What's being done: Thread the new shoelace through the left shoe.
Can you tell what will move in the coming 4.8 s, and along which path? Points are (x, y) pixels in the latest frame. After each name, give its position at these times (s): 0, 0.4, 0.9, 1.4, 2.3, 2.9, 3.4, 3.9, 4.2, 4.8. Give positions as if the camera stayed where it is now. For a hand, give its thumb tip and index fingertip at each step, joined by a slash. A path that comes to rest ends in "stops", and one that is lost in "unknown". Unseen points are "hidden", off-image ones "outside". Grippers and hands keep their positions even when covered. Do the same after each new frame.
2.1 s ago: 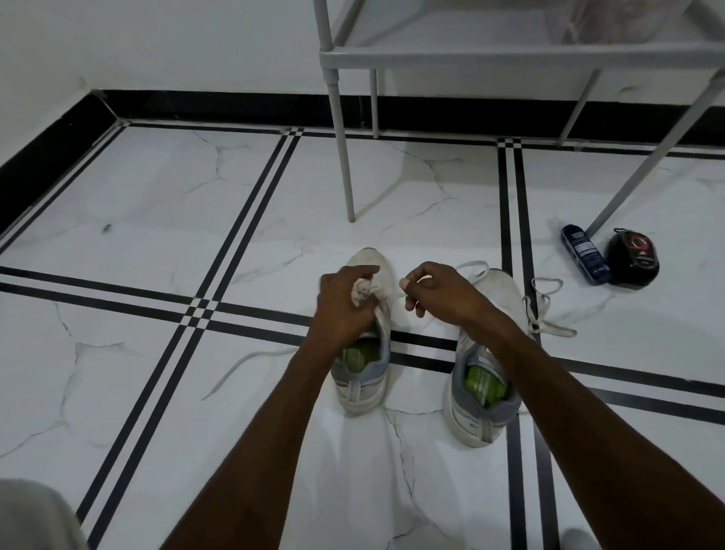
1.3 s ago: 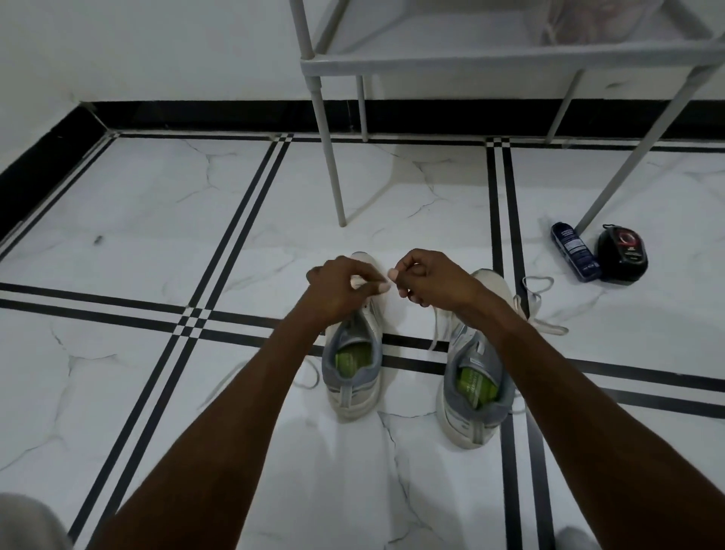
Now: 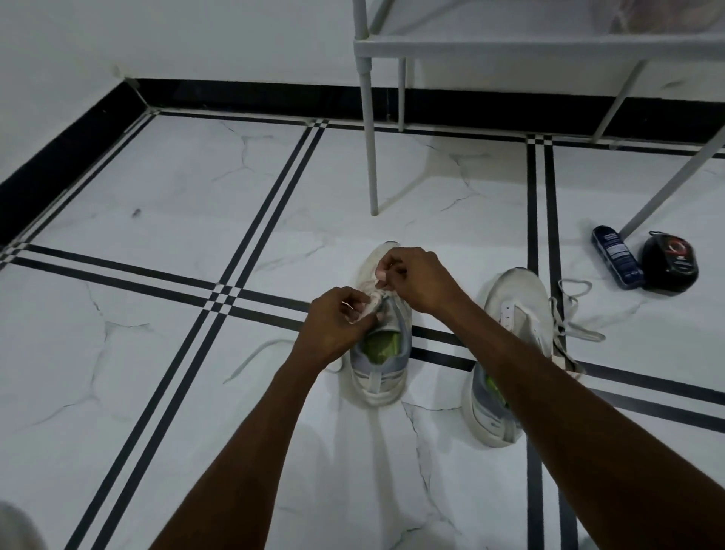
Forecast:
white shoelace: (377, 295) (388, 285) (387, 287) (396, 284) (382, 286) (381, 290) (383, 289) (383, 290) (383, 290) (366, 300)
left hand: (382, 315)/(368, 303) (380, 306)/(370, 304) (380, 305)/(370, 301) (379, 301)/(374, 302) (368, 293)/(372, 298) (367, 291)/(370, 298) (358, 284)/(371, 308) (365, 306)/(374, 304) (364, 302)/(369, 302) (318, 285)/(314, 291)
right hand: (389, 274)/(383, 279) (442, 243)/(442, 251) (403, 285)/(405, 289) (439, 275)/(439, 282) (382, 286)/(390, 301) (379, 291)/(393, 310) (380, 292)/(391, 309) (374, 295)/(390, 292) (375, 300)/(386, 315) (378, 304)/(382, 305)

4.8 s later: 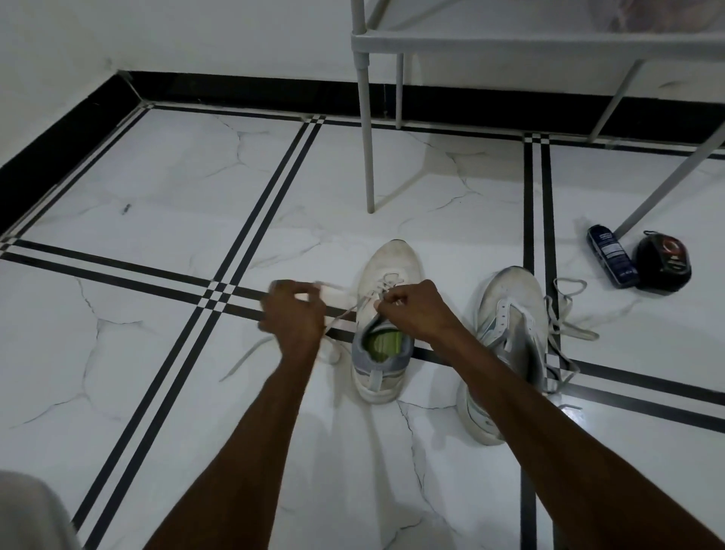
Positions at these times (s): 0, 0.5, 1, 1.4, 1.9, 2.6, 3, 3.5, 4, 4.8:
white shoelace: (362, 298) (359, 298) (379, 291) (383, 291) (336, 273) (346, 274) (349, 272) (354, 264) (385, 286) (393, 282)
left hand: (315, 283)/(311, 289) (299, 292)/(301, 296) (363, 299)/(361, 306) (362, 307)/(353, 323) (322, 247)/(327, 280) (342, 254)/(341, 285) (346, 259)/(344, 283) (338, 248)/(332, 253) (384, 268)/(383, 273) (400, 300)/(392, 295)
right hand: (375, 303)/(379, 304) (378, 305)/(383, 304) (369, 305)/(376, 308) (392, 298)/(399, 281) (371, 281)/(363, 289) (352, 278)/(345, 278) (348, 269)/(344, 278) (355, 276)/(352, 259) (401, 307)/(405, 307) (414, 304)/(411, 304)

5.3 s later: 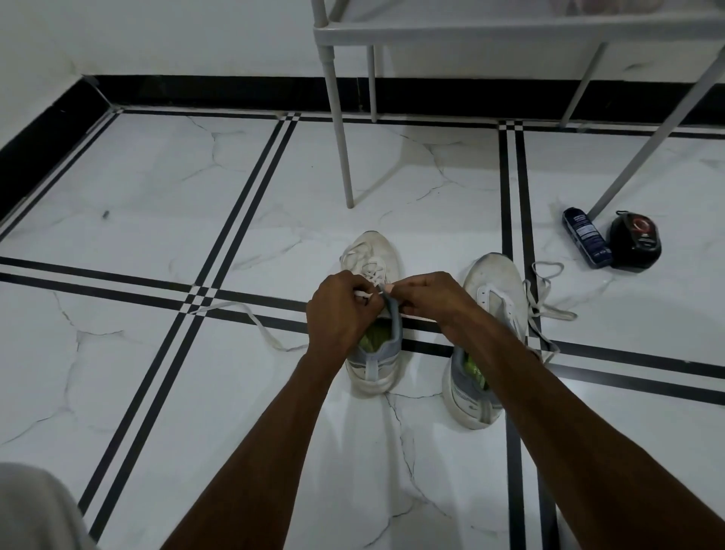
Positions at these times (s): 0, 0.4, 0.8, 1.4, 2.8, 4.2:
white shoelace: (373, 274) (370, 274) (373, 269) (366, 275) (404, 262) (370, 270)
left hand: (382, 290)/(373, 291) (381, 293)/(373, 298) (374, 283)/(364, 287) (375, 293)/(368, 320) (402, 258)/(403, 262) (369, 247)/(369, 238)
right hand: (384, 287)/(388, 292) (385, 288)/(385, 295) (386, 289)/(385, 295) (391, 288)/(386, 294) (412, 243)/(417, 253) (379, 251)/(372, 254)

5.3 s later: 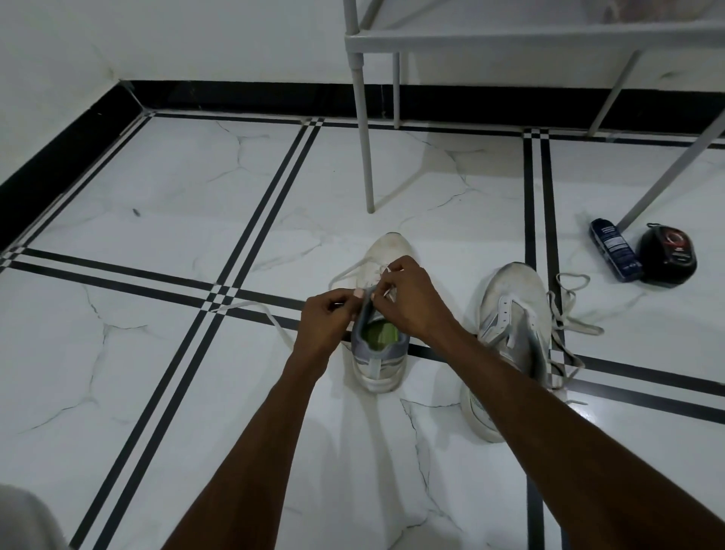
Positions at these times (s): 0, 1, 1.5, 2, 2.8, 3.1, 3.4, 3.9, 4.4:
white shoelace: (368, 279) (365, 291) (360, 295) (361, 294) (361, 290) (336, 262) (340, 276) (346, 275) (340, 260)
left hand: (362, 292)/(368, 298) (310, 288)/(296, 276) (274, 298)/(261, 285) (317, 306)/(324, 306) (342, 293)/(342, 311) (317, 249)/(314, 274) (331, 264)/(328, 290) (344, 260)/(343, 287) (341, 252)/(335, 262)
right hand: (375, 296)/(377, 298) (375, 299)/(375, 304) (378, 302)/(380, 306) (378, 301)/(379, 305) (381, 269)/(385, 271) (358, 266)/(352, 278) (348, 280)/(344, 260) (358, 272)/(352, 276) (350, 265)/(342, 272)

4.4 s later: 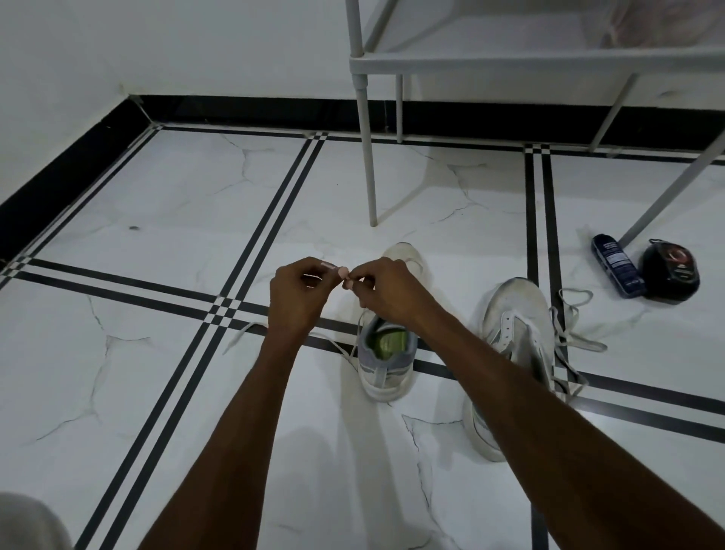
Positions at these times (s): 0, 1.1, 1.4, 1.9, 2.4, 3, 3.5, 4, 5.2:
white shoelace: (343, 276) (398, 285) (400, 285) (399, 285) (397, 288) (396, 291) (393, 290) (390, 288) (389, 274)
white sneaker with green insole: (389, 327) (398, 326) (400, 325) (401, 323) (395, 312) stops
left hand: (344, 267)/(338, 277) (397, 308)/(395, 307) (398, 309)/(395, 311) (407, 307)/(396, 318) (406, 315)/(407, 335) (404, 316)/(406, 330) (371, 297)/(365, 317) (372, 291)/(367, 304) (378, 262)/(388, 270)
right hand: (353, 280)/(345, 287) (418, 313)/(412, 314) (413, 313)/(410, 313) (415, 311)/(408, 310) (431, 288)/(433, 275) (417, 305)/(415, 309) (411, 298)/(420, 328) (399, 296)/(405, 307) (403, 261)/(397, 261)

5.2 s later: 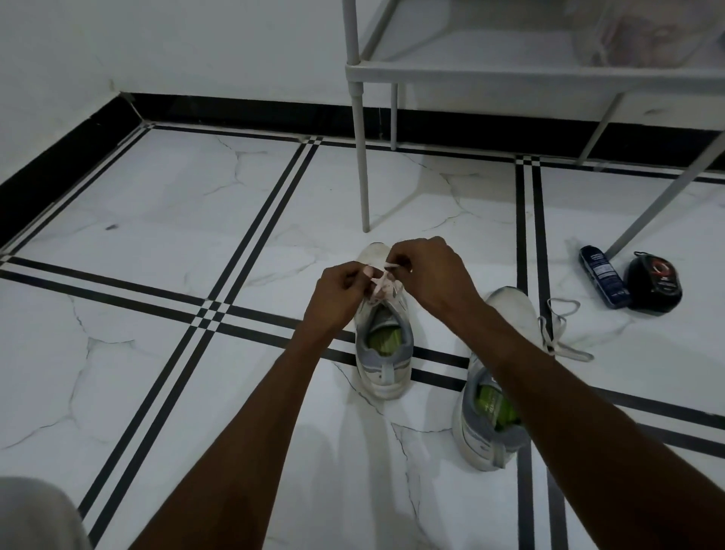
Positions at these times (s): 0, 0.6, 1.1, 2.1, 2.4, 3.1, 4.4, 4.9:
white shoelace: (381, 281) (364, 283) (370, 285) (380, 293) (381, 298) (380, 276) (375, 179) (374, 178)
left hand: (370, 268)/(380, 276) (297, 247)/(314, 268) (350, 263)/(364, 284) (367, 294)/(364, 308) (356, 296)/(355, 309) (346, 201)/(366, 212) outside outside
right hand: (395, 268)/(389, 268) (382, 276)/(390, 273) (365, 277)/(376, 275) (398, 304)/(396, 307) (405, 305)/(400, 312) (405, 182)/(386, 194) outside outside

